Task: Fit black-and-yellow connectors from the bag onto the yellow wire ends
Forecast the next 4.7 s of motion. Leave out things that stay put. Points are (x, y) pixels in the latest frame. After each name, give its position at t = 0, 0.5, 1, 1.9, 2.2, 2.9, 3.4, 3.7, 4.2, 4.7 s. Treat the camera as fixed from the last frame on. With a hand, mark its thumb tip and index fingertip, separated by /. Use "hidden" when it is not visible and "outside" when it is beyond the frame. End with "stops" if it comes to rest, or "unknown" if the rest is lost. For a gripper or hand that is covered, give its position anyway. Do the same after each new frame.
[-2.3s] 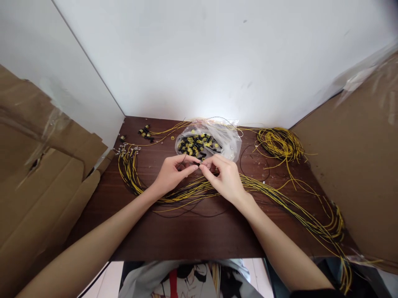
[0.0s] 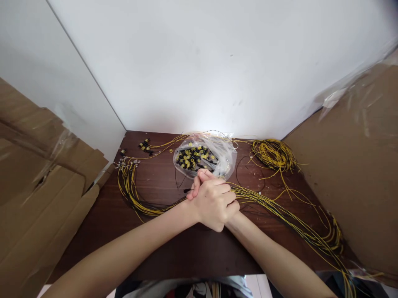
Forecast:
small black connector: (187, 191) hidden hidden (221, 166) (205, 173) (199, 173) (201, 175) stops
left hand: (247, 188)/(255, 199) (232, 185)/(235, 202) (168, 158)/(177, 170) (180, 169)/(184, 177) (201, 178)/(203, 167) (200, 175)/(201, 173) (200, 177)/(202, 177) (202, 179)/(202, 178) stops
right hand: (224, 179)/(211, 185) (217, 168)/(211, 169) (228, 157)/(228, 160) (242, 154)/(244, 155) (228, 164)/(229, 167) (228, 158)/(226, 154) (207, 173)/(203, 175) (220, 164)/(216, 164) (205, 179)/(199, 178) (218, 167)/(214, 167)

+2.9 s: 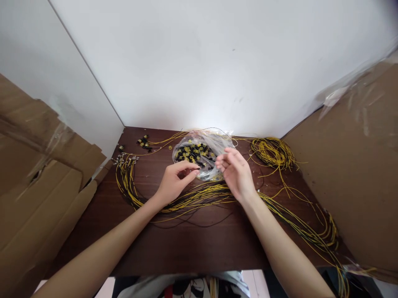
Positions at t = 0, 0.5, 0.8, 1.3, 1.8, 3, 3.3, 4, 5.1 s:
right hand: (228, 155)/(226, 151) (207, 170)/(202, 172) (219, 161)/(216, 161) (204, 176)/(198, 175) (217, 164)/(213, 165) (206, 172)/(202, 172) (203, 175)/(202, 177) (207, 172)/(203, 173) (215, 170)/(208, 165)

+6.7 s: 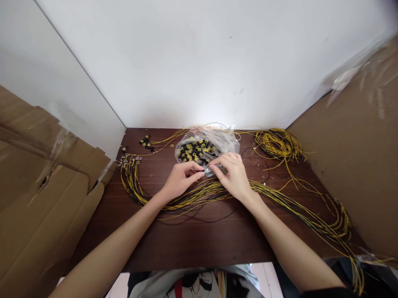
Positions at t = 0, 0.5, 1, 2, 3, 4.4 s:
small black connector: (204, 171) (204, 171) (201, 168) (201, 167) (201, 168) (197, 164)
left hand: (205, 175)/(204, 173) (205, 175)/(205, 172) (201, 171)/(203, 169) (200, 171)/(204, 169) (201, 171)/(204, 171) (195, 165)/(201, 164)

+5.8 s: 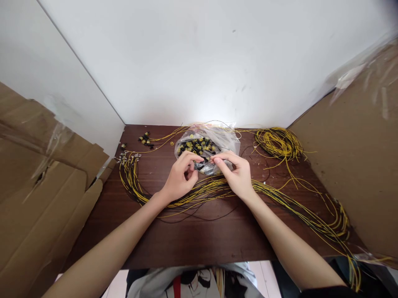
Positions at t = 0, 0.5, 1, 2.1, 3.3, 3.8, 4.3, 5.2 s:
small black connector: (198, 166) (200, 164) (188, 157) (189, 159) (199, 164) (200, 165) (202, 168) (203, 168)
left hand: (196, 172)/(204, 163) (201, 169)/(202, 163) (188, 156)/(189, 155) (191, 159)/(191, 157) (200, 164)/(201, 164) (200, 165)/(202, 164) (202, 168)/(204, 168) (203, 169)/(205, 168)
right hand: (216, 159)/(211, 161) (216, 159)/(210, 161) (215, 161)/(211, 164) (213, 164)/(211, 167) (207, 170)/(206, 170) (208, 169)/(205, 167) (216, 163)/(211, 159) (215, 162)/(213, 163)

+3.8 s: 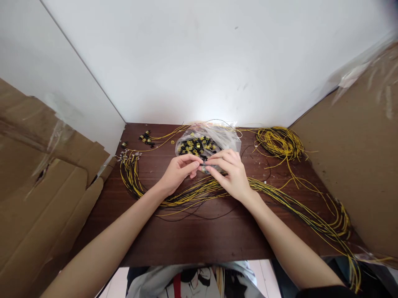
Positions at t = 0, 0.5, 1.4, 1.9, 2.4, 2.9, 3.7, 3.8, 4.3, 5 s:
left hand: (201, 164)/(203, 163) (203, 167)/(205, 166) (204, 168)/(206, 167) (203, 167)/(206, 166) (204, 167)/(205, 166) (204, 168)/(206, 166) (207, 169)/(207, 168) (206, 169)/(207, 168) (207, 170)/(207, 168) (206, 170)/(206, 155)
right hand: (208, 168)/(205, 166) (216, 161)/(212, 158) (216, 161)/(214, 162) (213, 163)/(213, 164) (215, 162)/(213, 163) (212, 164)/(211, 165) (211, 166)/(210, 168) (212, 164)/(212, 167) (211, 166)/(210, 168) (211, 168)/(209, 169)

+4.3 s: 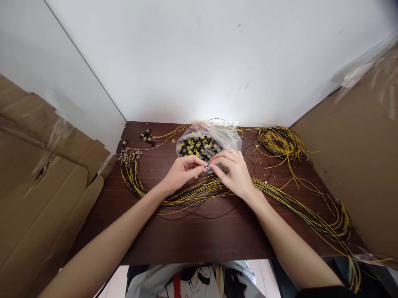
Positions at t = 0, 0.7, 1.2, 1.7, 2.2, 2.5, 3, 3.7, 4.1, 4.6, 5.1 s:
small black connector: (205, 167) (206, 166) (202, 165) (201, 162) (198, 158) (197, 157) (202, 161) (204, 165) stops
left hand: (207, 169)/(208, 167) (206, 169)/(206, 154) (204, 167)/(194, 140) (204, 167)/(202, 151) (201, 163)/(197, 147) (200, 162)/(197, 148) (203, 165)/(202, 160) (206, 169)/(205, 165) (206, 169)/(204, 166) stops
right hand: (212, 165)/(211, 167) (211, 167)/(209, 168) (212, 168)/(209, 168) (209, 171)/(208, 172) (208, 173)/(206, 175) (206, 174)/(206, 178) (210, 166)/(209, 167) (209, 167)/(208, 169) stops

